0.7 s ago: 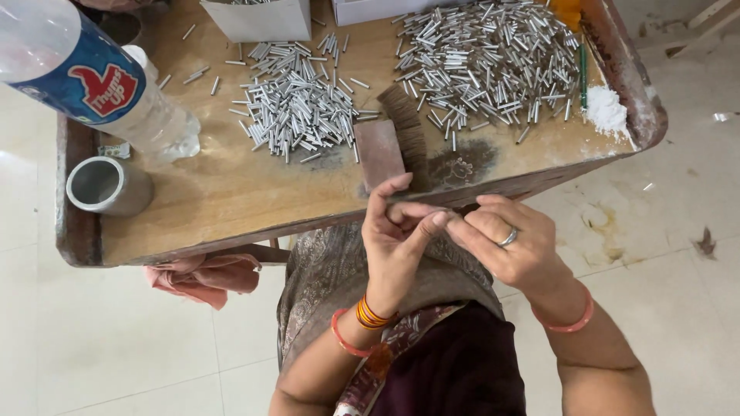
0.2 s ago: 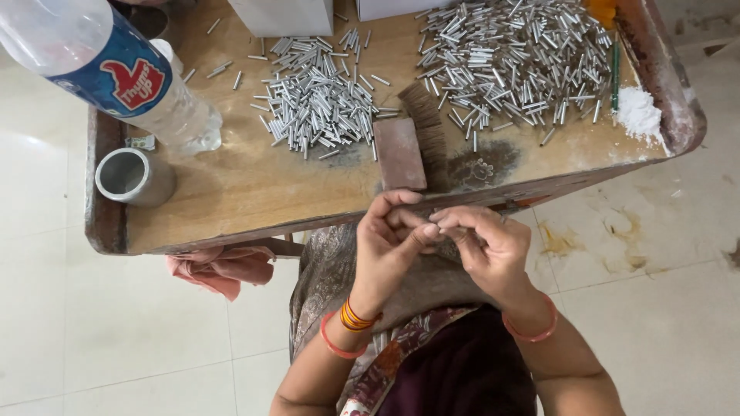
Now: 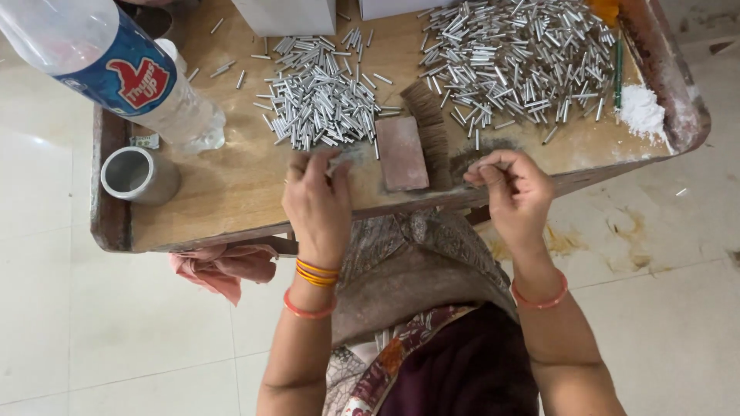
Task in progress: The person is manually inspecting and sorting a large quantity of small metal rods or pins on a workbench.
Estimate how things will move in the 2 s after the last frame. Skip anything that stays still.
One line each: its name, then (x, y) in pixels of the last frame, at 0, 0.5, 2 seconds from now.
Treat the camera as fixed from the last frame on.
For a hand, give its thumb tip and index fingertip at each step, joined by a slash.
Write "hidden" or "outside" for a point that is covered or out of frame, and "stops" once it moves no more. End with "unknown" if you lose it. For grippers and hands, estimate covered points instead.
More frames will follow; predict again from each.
small metal rod: (473, 169) (439, 212) (426, 216)
left hand: (339, 164)/(335, 153) (429, 220)/(423, 203) (415, 218)/(387, 207)
right hand: (483, 164)/(482, 162) (459, 209)/(456, 205) (434, 234)/(437, 181)

